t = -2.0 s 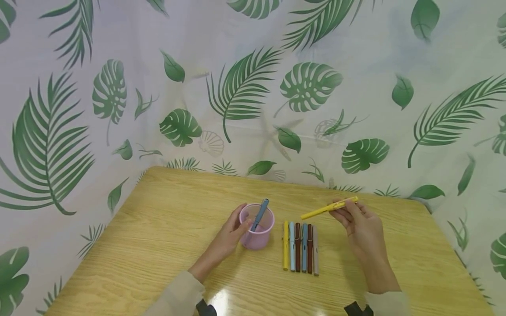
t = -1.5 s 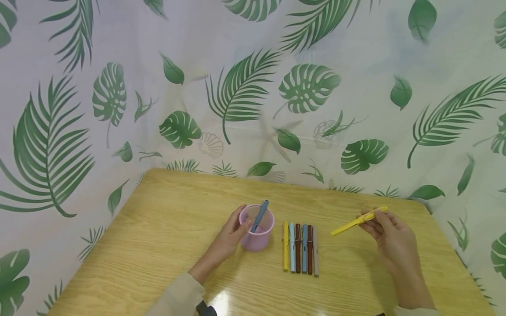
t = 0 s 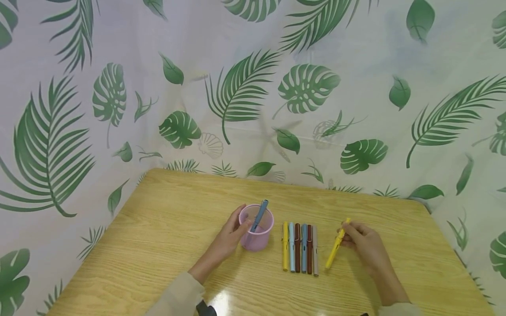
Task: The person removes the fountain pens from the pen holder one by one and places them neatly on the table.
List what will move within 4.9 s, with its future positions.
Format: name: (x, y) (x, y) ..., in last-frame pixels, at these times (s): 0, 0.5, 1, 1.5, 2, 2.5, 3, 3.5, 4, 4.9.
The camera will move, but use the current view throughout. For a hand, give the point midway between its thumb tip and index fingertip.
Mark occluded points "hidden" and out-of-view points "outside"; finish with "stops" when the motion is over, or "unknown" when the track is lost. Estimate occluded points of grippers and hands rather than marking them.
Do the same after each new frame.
yellow fountain pen: (338, 244) (334, 249) (330, 252) (326, 253) (324, 255) (321, 255) (315, 252) stops
right hand: (341, 220) (336, 224) (334, 226) (330, 227) (327, 228) (327, 228) (325, 221) (305, 209) (281, 201) (267, 201)

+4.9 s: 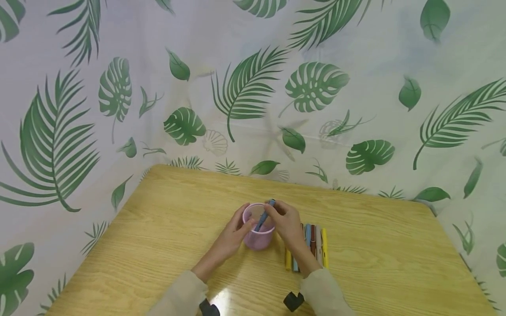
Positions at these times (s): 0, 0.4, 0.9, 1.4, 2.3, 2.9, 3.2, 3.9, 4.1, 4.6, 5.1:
blue fountain pen: (264, 216) (271, 216) (281, 213) (294, 211) (349, 218) (369, 229) (374, 233) (370, 242) (367, 244) (359, 250) (353, 253)
right hand: (271, 201) (283, 201) (297, 199) (311, 197) (361, 201) (378, 208) (380, 211) (374, 218) (371, 219) (360, 226) (353, 226)

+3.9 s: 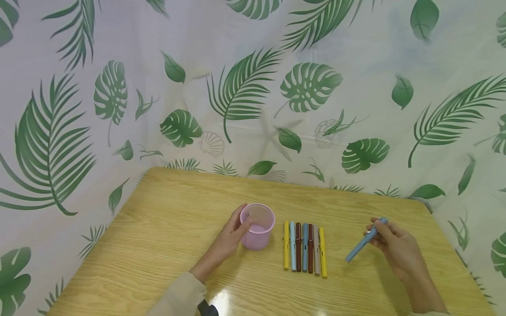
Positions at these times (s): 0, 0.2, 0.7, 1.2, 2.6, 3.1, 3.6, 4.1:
blue fountain pen: (366, 240) (364, 242) (356, 248) (350, 251) (336, 254) stops
right hand: (370, 216) (367, 217) (357, 224) (350, 224) (338, 226) (334, 224) stops

